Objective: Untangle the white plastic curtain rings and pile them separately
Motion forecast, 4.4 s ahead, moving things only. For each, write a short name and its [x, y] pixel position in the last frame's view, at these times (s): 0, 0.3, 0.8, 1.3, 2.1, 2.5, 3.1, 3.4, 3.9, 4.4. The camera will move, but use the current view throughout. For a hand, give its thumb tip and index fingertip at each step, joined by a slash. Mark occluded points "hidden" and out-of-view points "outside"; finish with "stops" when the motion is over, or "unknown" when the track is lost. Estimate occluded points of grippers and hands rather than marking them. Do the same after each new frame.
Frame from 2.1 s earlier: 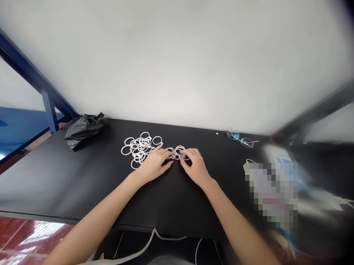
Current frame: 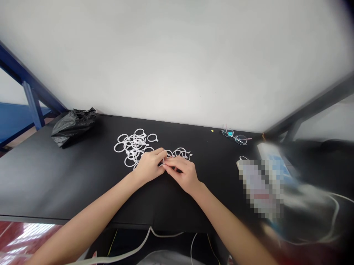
white plastic curtain ring: [164, 161] [162, 164] [161, 163] [144, 145] hidden hidden hidden hidden hidden hidden
white plastic curtain ring: hidden hidden hidden [162, 155] [162, 155] [161, 155] [160, 150] [162, 150] [161, 150] [159, 142]
white plastic curtain ring: hidden hidden hidden [167, 155] [167, 155] [167, 154] [166, 150] [169, 153] [174, 153] [172, 160]
left hand: [163, 160]/[163, 163] [162, 161]/[161, 165] [166, 155]/[161, 163] [150, 143]/[147, 146] [167, 164]/[167, 153] [166, 160]/[166, 154] [166, 154]/[167, 144] [169, 155]/[166, 147] [169, 154]/[167, 146] [157, 139]/[164, 141]
right hand: [166, 166]/[161, 165] [163, 170]/[161, 166] [164, 170]/[159, 165] [168, 166]/[164, 161] [175, 159]/[169, 156] [175, 158]/[170, 157] [174, 157]/[171, 154] [174, 157]/[172, 152] [180, 152]/[178, 153] [177, 156]/[172, 154]

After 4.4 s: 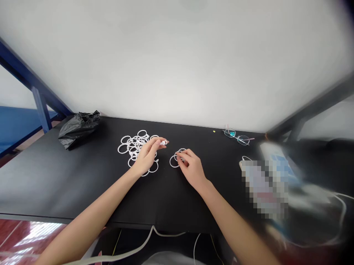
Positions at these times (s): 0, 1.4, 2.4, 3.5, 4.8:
white plastic curtain ring: [162, 143] [164, 161] [147, 144] hidden hidden
white plastic curtain ring: [175, 161] [170, 164] [168, 165] [171, 163] [167, 158]
left hand: [160, 140]/[167, 142] [163, 156]/[166, 162] [158, 147]/[152, 144] [173, 156]/[172, 163] [174, 159]/[166, 163]
right hand: [179, 157]/[174, 154] [170, 166]/[169, 168] [169, 171]/[167, 172] [172, 166]/[172, 162] [172, 165]/[167, 166]

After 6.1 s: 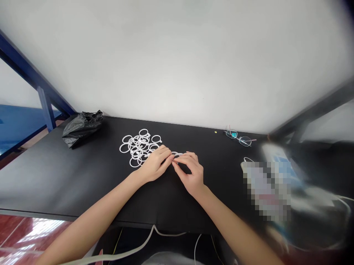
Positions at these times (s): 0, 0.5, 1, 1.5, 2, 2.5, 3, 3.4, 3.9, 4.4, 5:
white plastic curtain ring: [175, 155] [171, 155] [170, 157] [166, 159] [165, 158] [168, 158] [170, 160] [170, 161] [165, 156] hidden hidden
white plastic curtain ring: hidden [174, 156] [173, 157] [172, 157] [178, 156] [186, 174] [180, 180] [180, 178] [179, 170] [180, 159] [175, 152]
left hand: [172, 156]/[169, 164] [169, 150]/[165, 161] [174, 158]/[175, 156] [174, 159]/[174, 158] [172, 157]/[171, 157] [172, 157]/[170, 162] [171, 157]/[169, 167] [171, 156]/[170, 167] [172, 159]/[169, 156] [171, 156]/[172, 152] [176, 155]/[171, 160]
right hand: [175, 162]/[173, 163] [178, 160]/[177, 156] [176, 162]/[173, 161] [173, 162]/[174, 157] [182, 156]/[181, 158] [185, 162]/[179, 166] [175, 163]/[175, 170] [175, 163]/[177, 171] [178, 158]/[180, 160] [177, 159]/[179, 158] [179, 159]/[181, 151]

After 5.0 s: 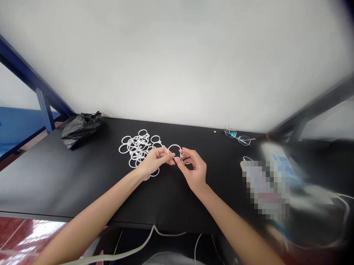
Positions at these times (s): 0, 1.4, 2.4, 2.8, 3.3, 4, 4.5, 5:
white plastic curtain ring: [174, 152] [171, 159] [167, 160] [167, 160] [167, 160] [167, 160] hidden hidden
white plastic curtain ring: [186, 158] [186, 158] [185, 157] [182, 156] [167, 150] [167, 155] [170, 154] [171, 156]
left hand: [175, 155]/[171, 160] [170, 156]/[170, 159] [175, 163]/[175, 155] [176, 162]/[180, 151] [167, 145]/[164, 153] [167, 145]/[171, 149] [176, 157]/[176, 154] [176, 159]/[177, 153]
right hand: [178, 159]/[180, 151] [174, 162]/[172, 163] [181, 158]/[177, 152] [179, 156]/[179, 151] [172, 164]/[172, 153] [174, 161]/[172, 159] [178, 158]/[174, 155] [178, 159]/[174, 158]

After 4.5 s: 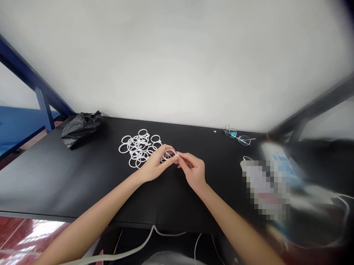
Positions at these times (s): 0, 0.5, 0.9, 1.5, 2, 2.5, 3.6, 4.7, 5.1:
pile of white curtain rings: [139, 149] [139, 149] [139, 149] [147, 151] [158, 156] [166, 156] [165, 159] [173, 154] [175, 149]
left hand: [176, 157]/[176, 153] [177, 159]/[177, 153] [169, 158]/[166, 150] [144, 136]/[139, 129] [159, 144]/[157, 137] [167, 151]/[165, 142] [156, 157]/[156, 148] [175, 162]/[175, 147] [175, 150]/[177, 140]
right hand: [178, 158]/[174, 155] [178, 159]/[174, 157] [182, 154]/[181, 147] [168, 166]/[174, 147] [159, 177]/[167, 148] [169, 169]/[173, 147] [175, 159]/[182, 143] [169, 154]/[173, 148] [177, 147]/[176, 142]

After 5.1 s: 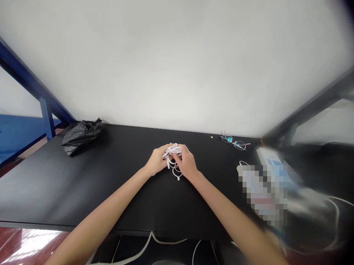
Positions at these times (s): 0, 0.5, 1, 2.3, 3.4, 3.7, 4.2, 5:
pile of white curtain rings: [173, 155] [173, 161] [170, 166] [172, 159] [173, 160] [175, 160] stops
small bunch of white curtain rings: hidden hidden hidden hidden [155, 161] [155, 161] [154, 166] [142, 161]
left hand: [173, 155]/[175, 146] [169, 159]/[176, 151] [159, 167]/[170, 150] [167, 162]/[170, 151] [156, 169]/[159, 156] [146, 175]/[158, 165] [150, 167]/[157, 167] [143, 159]/[146, 157]
right hand: [175, 152]/[174, 148] [180, 157]/[177, 150] [180, 164]/[174, 153] [176, 162]/[174, 153] [179, 161]/[178, 153] [179, 160]/[178, 154] [180, 159]/[177, 154] [181, 158]/[179, 154]

